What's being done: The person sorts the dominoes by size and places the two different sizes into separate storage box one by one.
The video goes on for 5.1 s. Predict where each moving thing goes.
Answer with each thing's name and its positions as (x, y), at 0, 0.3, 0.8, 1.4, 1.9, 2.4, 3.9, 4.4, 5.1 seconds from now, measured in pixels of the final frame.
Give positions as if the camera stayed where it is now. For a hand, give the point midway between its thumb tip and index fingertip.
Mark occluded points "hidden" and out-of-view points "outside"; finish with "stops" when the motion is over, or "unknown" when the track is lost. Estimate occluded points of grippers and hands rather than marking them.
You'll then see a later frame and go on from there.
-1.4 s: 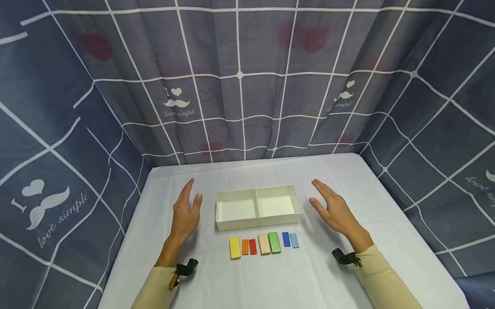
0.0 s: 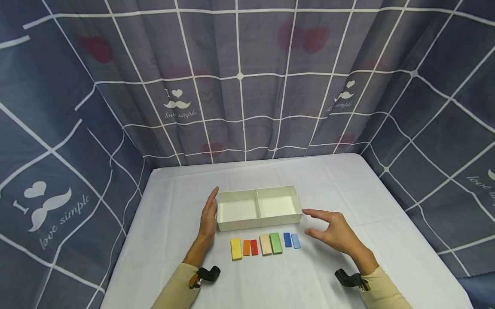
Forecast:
small light blue domino: (295, 241) (295, 241) (295, 241) (295, 241) (295, 241) (296, 240) (297, 219) (293, 208) (282, 200)
right hand: (304, 224) (302, 229) (297, 238) (294, 242) (295, 242) (295, 241) (298, 221) (293, 209) (283, 200)

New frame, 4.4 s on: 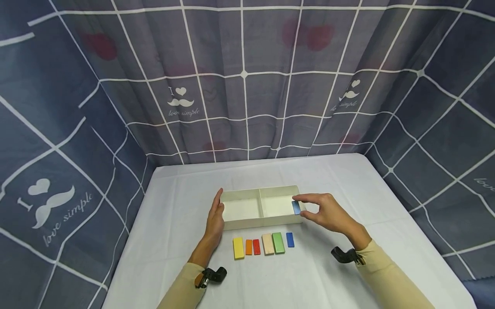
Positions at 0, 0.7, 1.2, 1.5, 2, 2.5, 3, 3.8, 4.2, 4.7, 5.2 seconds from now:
small light blue domino: (296, 208) (286, 200) (281, 200) (278, 202) (272, 205) (267, 205) stops
right hand: (296, 209) (286, 200) (279, 201) (277, 202) (270, 204) (265, 205) (263, 206) (262, 207) (265, 203) (274, 203) (285, 206)

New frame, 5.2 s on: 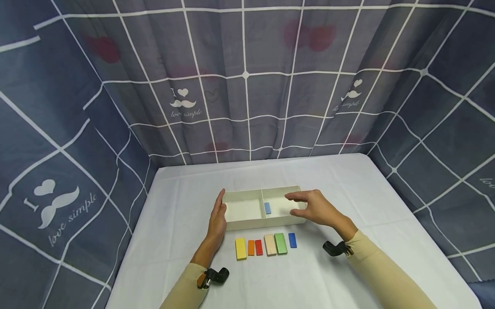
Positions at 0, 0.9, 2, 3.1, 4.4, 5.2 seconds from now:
small dark blue domino: (292, 240) (292, 240) (292, 240) (292, 240) (295, 233) (295, 212)
right hand: (287, 207) (297, 219) (292, 238) (291, 242) (295, 234) (296, 214)

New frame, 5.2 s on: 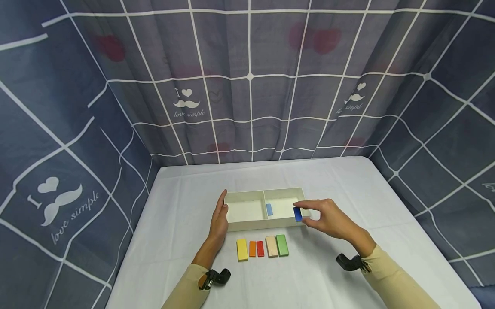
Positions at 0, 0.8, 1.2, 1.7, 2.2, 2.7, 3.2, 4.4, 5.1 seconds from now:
small dark blue domino: (298, 214) (288, 205) (285, 204) (280, 205) (277, 206) stops
right hand: (298, 215) (288, 206) (283, 205) (278, 205) (275, 205) (273, 207) (272, 208) (273, 205) (277, 209)

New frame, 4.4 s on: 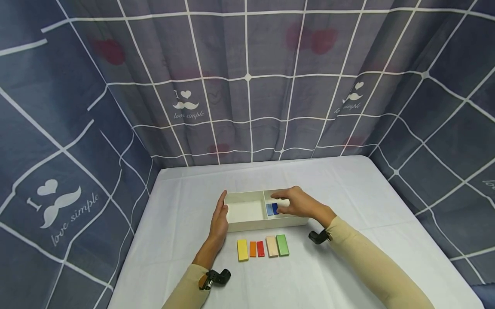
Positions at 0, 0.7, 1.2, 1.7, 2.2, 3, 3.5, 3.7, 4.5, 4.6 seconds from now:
right hand: (273, 205) (276, 209) (273, 220) (265, 235) (260, 244) (254, 250) (255, 250) (255, 250) (256, 247) (256, 246)

